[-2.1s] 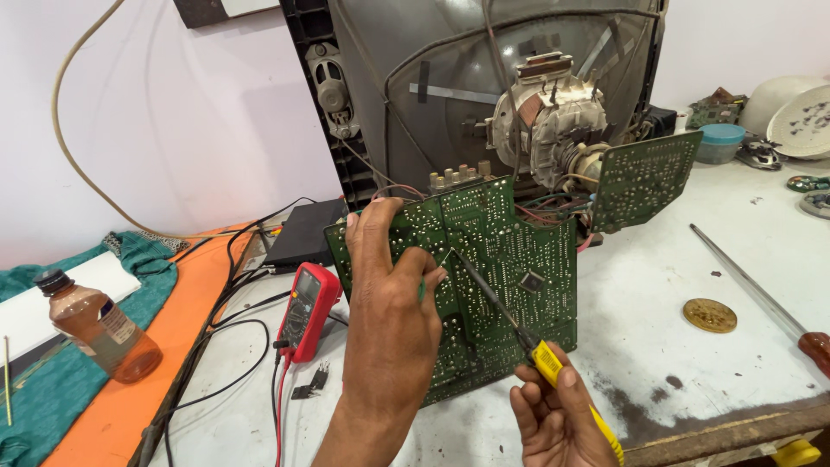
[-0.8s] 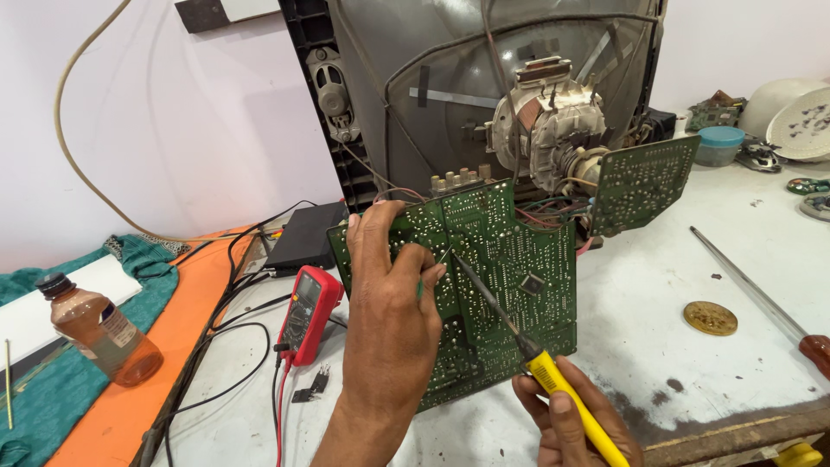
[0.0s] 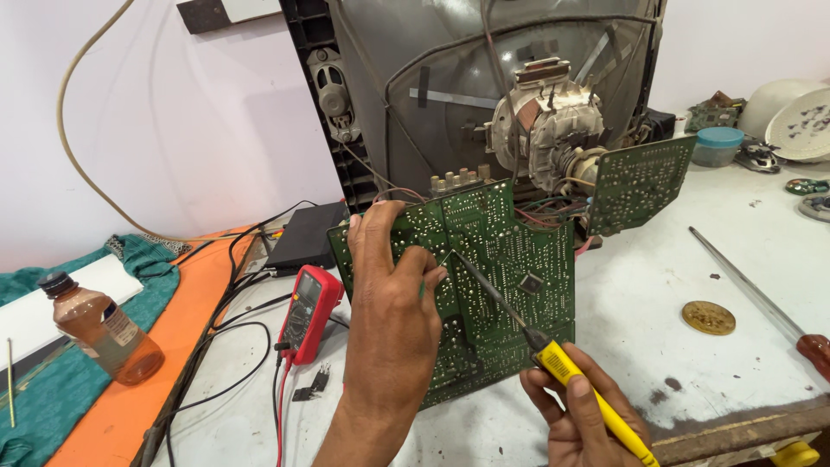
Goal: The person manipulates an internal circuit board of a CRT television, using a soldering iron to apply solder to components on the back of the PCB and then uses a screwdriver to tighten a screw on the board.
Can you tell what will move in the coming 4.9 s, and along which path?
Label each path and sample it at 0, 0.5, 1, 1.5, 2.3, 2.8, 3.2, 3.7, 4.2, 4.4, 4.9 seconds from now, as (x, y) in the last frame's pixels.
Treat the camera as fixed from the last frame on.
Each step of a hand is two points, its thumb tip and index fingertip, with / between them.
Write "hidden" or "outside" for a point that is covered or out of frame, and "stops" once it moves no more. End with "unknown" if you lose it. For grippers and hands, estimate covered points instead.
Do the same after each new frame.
large green circuit board: (464, 294) (464, 294) (464, 294) (466, 295) (466, 296) (494, 338) (490, 335) (482, 339) stops
yellow-handled soldering iron: (549, 353) (551, 351) (551, 351) (551, 353) (559, 359) (575, 370) (599, 382) (608, 370) (608, 376) (597, 374) (584, 370)
solder wire on green spool: (423, 287) (424, 286) (427, 281) (427, 281) (400, 252) (398, 260) (406, 265) (407, 291) (417, 296) stops
left hand: (437, 269)/(431, 269) (438, 267)/(433, 269) (436, 266)/(433, 267) (437, 265)/(432, 267) (425, 244)/(414, 237) (431, 261)/(415, 255) (438, 272)/(427, 265) (433, 287)/(422, 277) (437, 293)/(438, 261) stops
right hand: (584, 379)/(568, 353) (591, 373)/(569, 350) (588, 374)/(570, 350) (587, 375)/(570, 350) (598, 386)/(583, 360) (604, 401)/(595, 369) (635, 406)/(623, 380) (650, 386)/(634, 372) (652, 387)/(635, 375) (640, 391)/(627, 377) (625, 383)/(612, 373)

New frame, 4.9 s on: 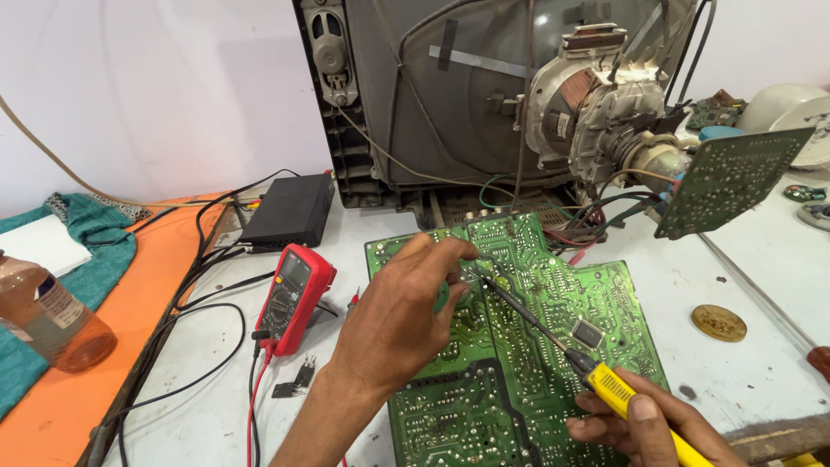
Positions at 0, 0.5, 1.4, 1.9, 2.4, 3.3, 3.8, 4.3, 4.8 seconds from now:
yellow-handled soldering iron: (598, 375) (605, 373) (607, 374) (604, 376) (610, 369) (598, 370) (591, 360) (614, 369) (603, 376)
solder wire on green spool: (441, 294) (441, 296) (443, 296) (443, 297) (450, 298) (425, 275) (336, 251) hidden hidden
left hand: (462, 291)/(468, 257) (460, 289)/(465, 256) (464, 290)/(469, 255) (464, 289)/(469, 253) (471, 290)/(477, 251) (457, 264)/(449, 226) (376, 232)/(374, 241) (400, 261)/(414, 268) (373, 232)/(397, 245)
right hand: (648, 394)/(624, 379) (653, 385)/(623, 374) (659, 386)/(633, 379) (659, 387)/(632, 380) (660, 381)/(633, 376) (634, 386)/(626, 368) (618, 375)/(614, 355) (645, 391)/(643, 369) (628, 402)/(629, 376)

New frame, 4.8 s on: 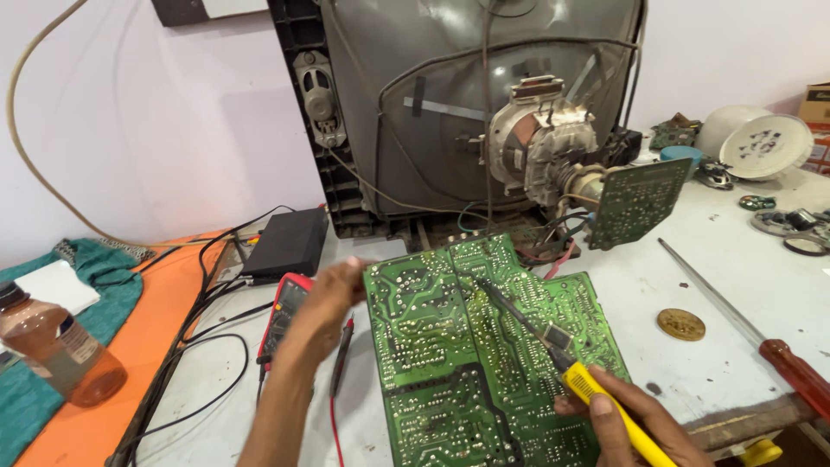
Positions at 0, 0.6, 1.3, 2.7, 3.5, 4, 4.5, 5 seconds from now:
yellow-handled soldering iron: (576, 375) (578, 383) (609, 401) (575, 353) (565, 357) (561, 360) (569, 360) (571, 353)
left hand: (362, 256)/(385, 267) (456, 277)/(462, 251) (452, 279)/(461, 280) (452, 277)/(454, 281) (453, 283)/(457, 289) stops
right hand: (598, 397)/(599, 374) (603, 405)/(602, 382) (640, 428)/(630, 390) (599, 369)/(594, 343) (584, 373)/(587, 348) (584, 377)/(585, 349) (599, 379)/(600, 352) (601, 400)/(573, 352)

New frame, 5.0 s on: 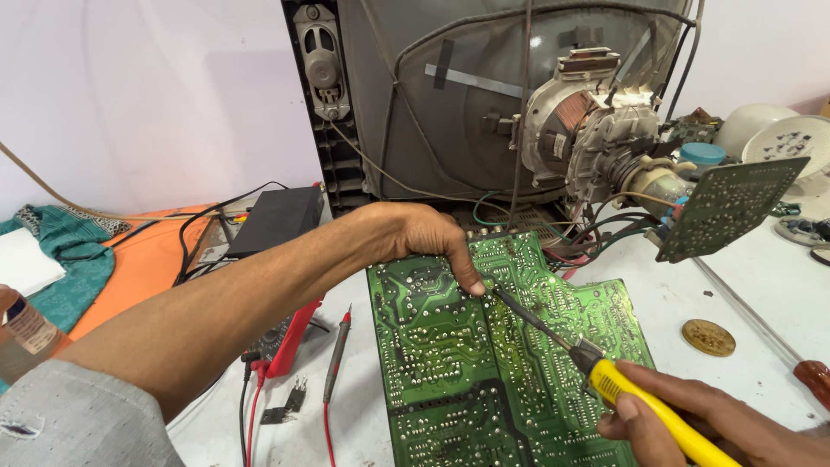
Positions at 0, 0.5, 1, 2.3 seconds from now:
yellow-handled soldering iron: (602, 372) (608, 384) (605, 387) (601, 389)
left hand: (474, 289)/(475, 290) (473, 288)/(475, 293) (477, 284)/(478, 289) (499, 278)/(490, 286)
right hand: (635, 427)/(604, 370) (636, 409)/(622, 370) (633, 419)/(636, 389) (627, 421)/(631, 386)

